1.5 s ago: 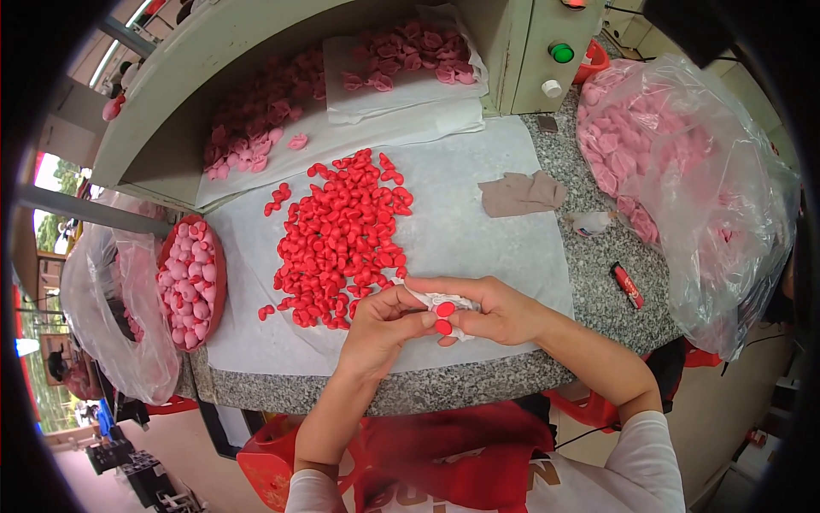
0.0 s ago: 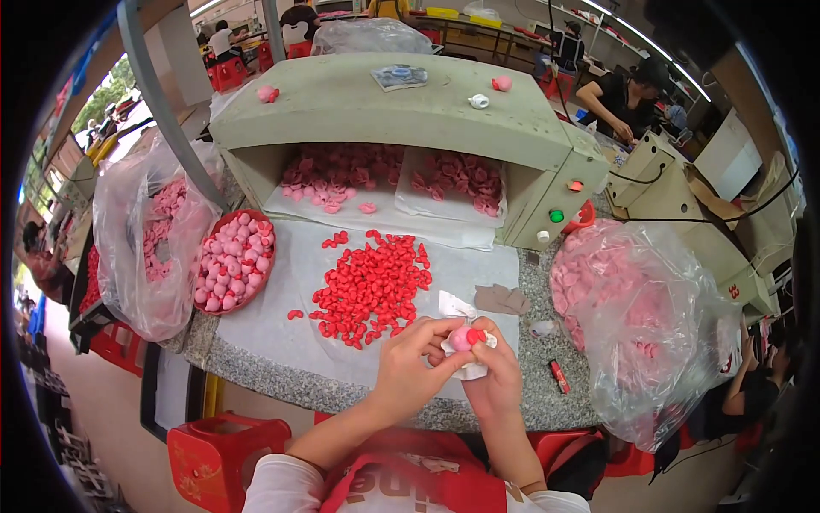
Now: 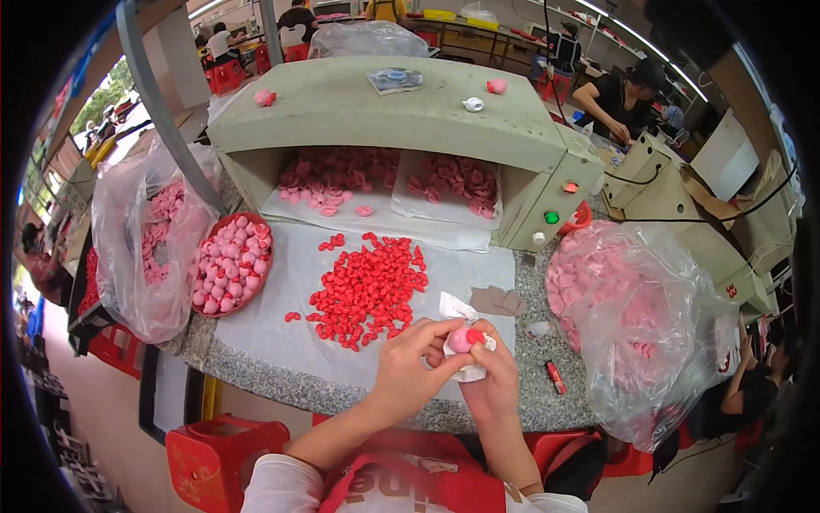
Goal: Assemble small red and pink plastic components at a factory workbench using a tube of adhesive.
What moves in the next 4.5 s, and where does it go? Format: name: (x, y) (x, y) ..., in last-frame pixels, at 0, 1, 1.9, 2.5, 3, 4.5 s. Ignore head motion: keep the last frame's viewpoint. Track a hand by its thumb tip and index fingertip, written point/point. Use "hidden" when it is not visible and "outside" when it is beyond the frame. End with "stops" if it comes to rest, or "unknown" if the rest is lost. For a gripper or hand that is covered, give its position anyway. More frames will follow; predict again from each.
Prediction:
pink round toy with red feet: (464, 339) (397, 303) (442, 322) (441, 312) (449, 333) (432, 333)
crumpled white tissue: (469, 346) (467, 323) (474, 301) (489, 308) (469, 314) (469, 331)
left hand: (464, 355)/(459, 323) (379, 293)/(410, 307) (426, 306)/(450, 325) (427, 297)/(448, 319) (430, 332)/(456, 321) (402, 320)/(433, 313)
right hand: (477, 344)/(472, 327) (499, 317)/(488, 292) (468, 308)/(467, 297) (485, 311)/(485, 303) (465, 328)/(467, 306) (447, 347)/(452, 314)

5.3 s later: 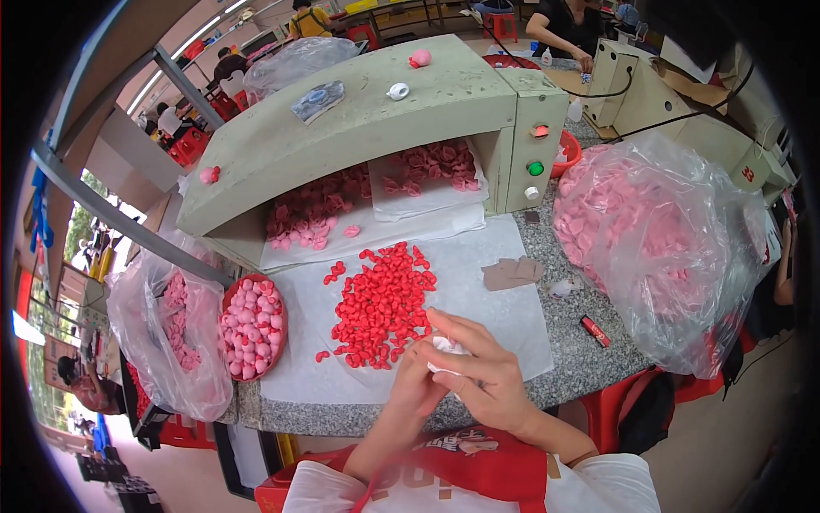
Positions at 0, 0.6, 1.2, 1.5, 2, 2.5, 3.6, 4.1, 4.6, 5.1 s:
pink round toy with red feet: (438, 351) (463, 350) (470, 347) (465, 359) (464, 371) (465, 380) stops
crumpled white tissue: (447, 354) (490, 357) (486, 351) (487, 356) (487, 371) (491, 389) (483, 385) stops
left hand: (420, 337)/(450, 331) (470, 363)/(453, 336) (454, 362)/(455, 341) (448, 360)/(450, 347) (450, 369)/(459, 352) (453, 380)/(461, 365) (452, 382)/(458, 363) (452, 384)/(448, 350) (454, 382)/(462, 346) (455, 388)/(463, 350)
right hand: (455, 356)/(436, 339) (474, 352)/(469, 323) (478, 350)/(466, 314) (475, 365)/(453, 332) (476, 375)/(457, 340) (470, 381)/(447, 353) (468, 383)/(444, 357) (479, 385)/(440, 362) (478, 383)/(445, 365) (469, 387)/(447, 369)

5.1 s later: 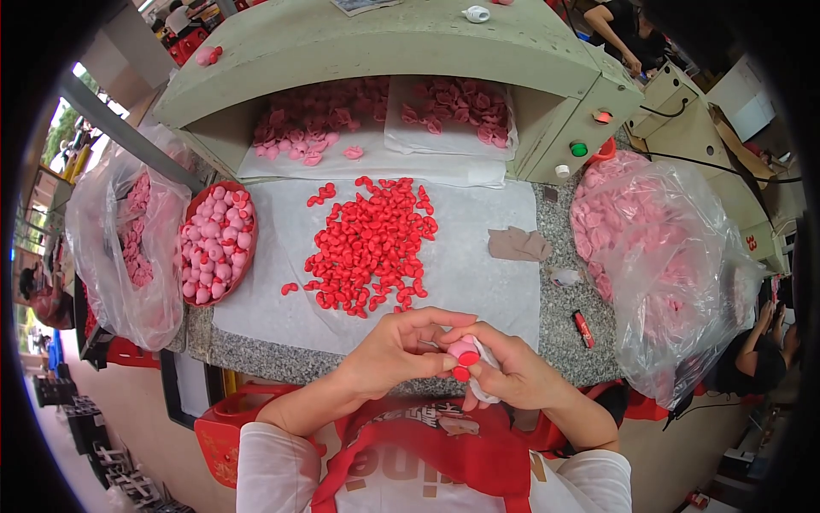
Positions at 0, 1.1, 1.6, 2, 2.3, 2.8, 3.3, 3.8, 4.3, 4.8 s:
pink round toy with red feet: (463, 357) (468, 376) (466, 373) (458, 346) (462, 351) (464, 348) (463, 359) (455, 393) (454, 385) (458, 371)
crumpled white tissue: (483, 372) (495, 376) (494, 374) (498, 338) (492, 345) (494, 342) (494, 351) (493, 394) (488, 382) (492, 363)
left hand: (454, 364)/(468, 321) (448, 389)/(476, 314) (448, 387)/(474, 322) (443, 365)/(465, 316) (452, 352)/(470, 321) (456, 346)/(475, 320) (452, 358)/(477, 330) (433, 403)/(475, 375) (433, 394)/(473, 364) (443, 379)/(476, 349)
right hand: (470, 366)/(447, 339) (477, 392)/(454, 344) (476, 394)/(452, 346) (475, 358)/(468, 299) (470, 355)/(445, 332) (471, 348)/(447, 333) (469, 366)/(451, 351) (468, 405)/(469, 384) (465, 394)/(467, 378) (467, 380)/(471, 358)

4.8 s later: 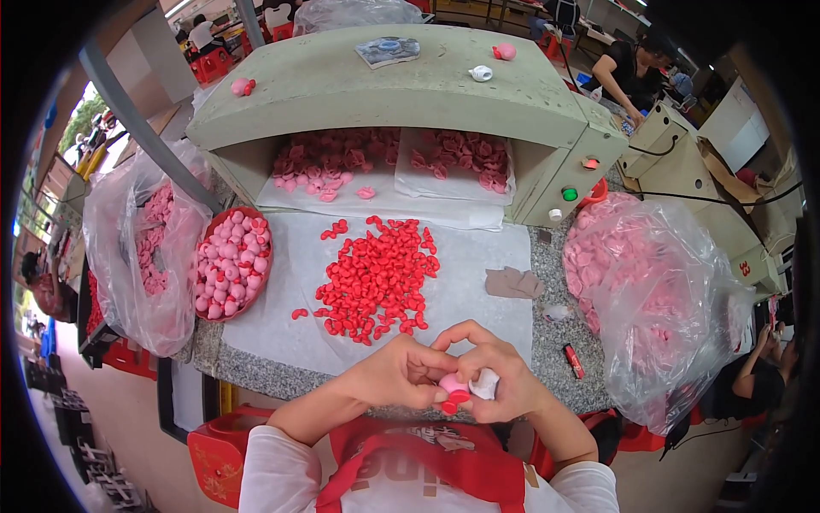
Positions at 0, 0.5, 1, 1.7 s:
pink round toy with red feet: (454, 390) (461, 340) (463, 355) (459, 378)
crumpled white tissue: (484, 383) (490, 353) (487, 357) (488, 370)
left hand: (440, 397)/(470, 371) (452, 331)/(466, 330) (451, 348)/(467, 338) (450, 385)/(475, 356)
right hand: (462, 399)/(465, 378) (469, 334)/(464, 325) (468, 350)/(461, 335) (464, 384)/(468, 364)

